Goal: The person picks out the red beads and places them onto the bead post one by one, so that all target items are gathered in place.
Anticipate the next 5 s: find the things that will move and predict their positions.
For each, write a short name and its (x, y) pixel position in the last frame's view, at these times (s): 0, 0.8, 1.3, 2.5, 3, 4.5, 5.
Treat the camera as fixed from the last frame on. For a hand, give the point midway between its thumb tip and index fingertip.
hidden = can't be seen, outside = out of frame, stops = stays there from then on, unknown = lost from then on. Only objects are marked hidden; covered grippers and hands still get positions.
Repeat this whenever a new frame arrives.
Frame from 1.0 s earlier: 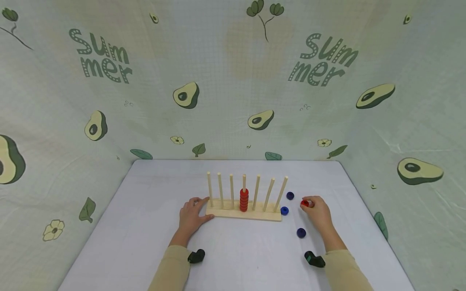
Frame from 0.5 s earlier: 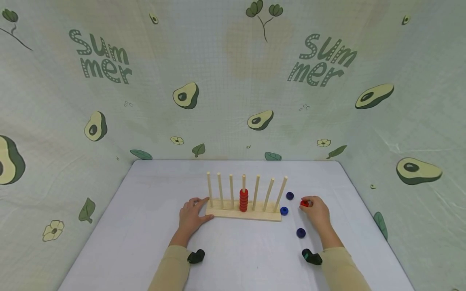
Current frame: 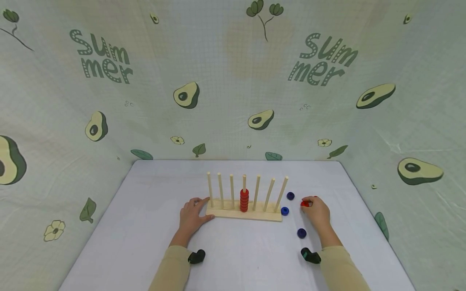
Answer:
red bead: (305, 204) (304, 202) (300, 205) (285, 208) (280, 207) (266, 190) (260, 182)
right hand: (307, 207) (306, 206) (301, 208) (283, 211) (278, 211) (262, 193) (255, 185)

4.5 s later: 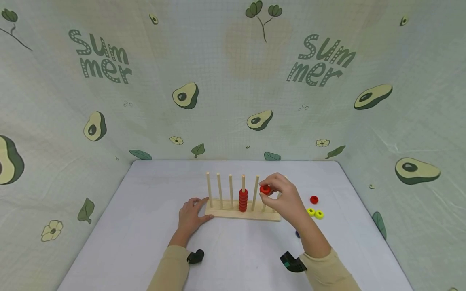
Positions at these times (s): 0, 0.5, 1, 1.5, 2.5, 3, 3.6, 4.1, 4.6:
red bead: (266, 189) (259, 182) (254, 177) (250, 176) (245, 174) stops
right hand: (262, 192) (255, 184) (250, 179) (246, 178) (243, 175) stops

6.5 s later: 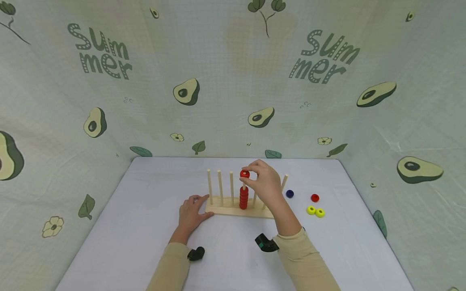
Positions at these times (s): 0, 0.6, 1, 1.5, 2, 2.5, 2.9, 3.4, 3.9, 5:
red bead: (245, 174) (245, 174) (245, 175) (245, 175) (244, 187) stops
right hand: (242, 176) (242, 176) (242, 177) (243, 177) (244, 177) (245, 176) (253, 175) (269, 176) (285, 173) (303, 180)

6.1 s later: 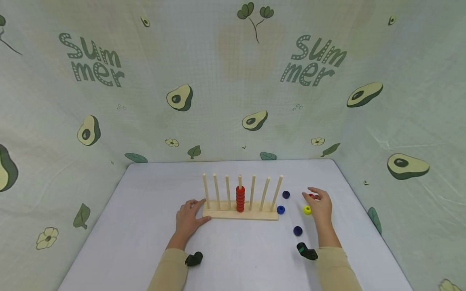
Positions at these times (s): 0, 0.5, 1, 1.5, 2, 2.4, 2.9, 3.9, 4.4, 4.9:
red bead: (311, 196) (311, 196) (311, 197) (310, 197) (310, 196) (310, 196) (307, 195) (303, 189) (302, 183) (299, 179)
right hand: (310, 192) (312, 196) (313, 197) (314, 198) (314, 199) (314, 198) (310, 195) (305, 188) (304, 182) (301, 178)

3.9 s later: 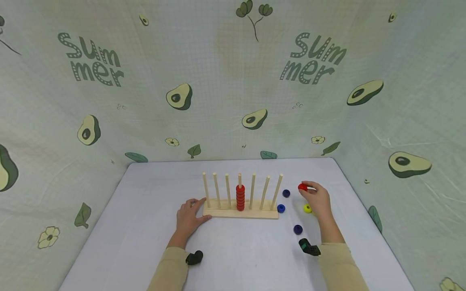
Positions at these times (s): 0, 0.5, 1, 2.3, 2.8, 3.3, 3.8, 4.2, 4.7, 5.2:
red bead: (302, 188) (301, 182) (299, 177) (276, 172) (267, 173) (259, 173) (254, 173) (250, 174) (246, 174) (243, 175)
right hand: (305, 187) (304, 181) (301, 177) (275, 173) (265, 173) (257, 174) (252, 175) (248, 175) (245, 175) (242, 176)

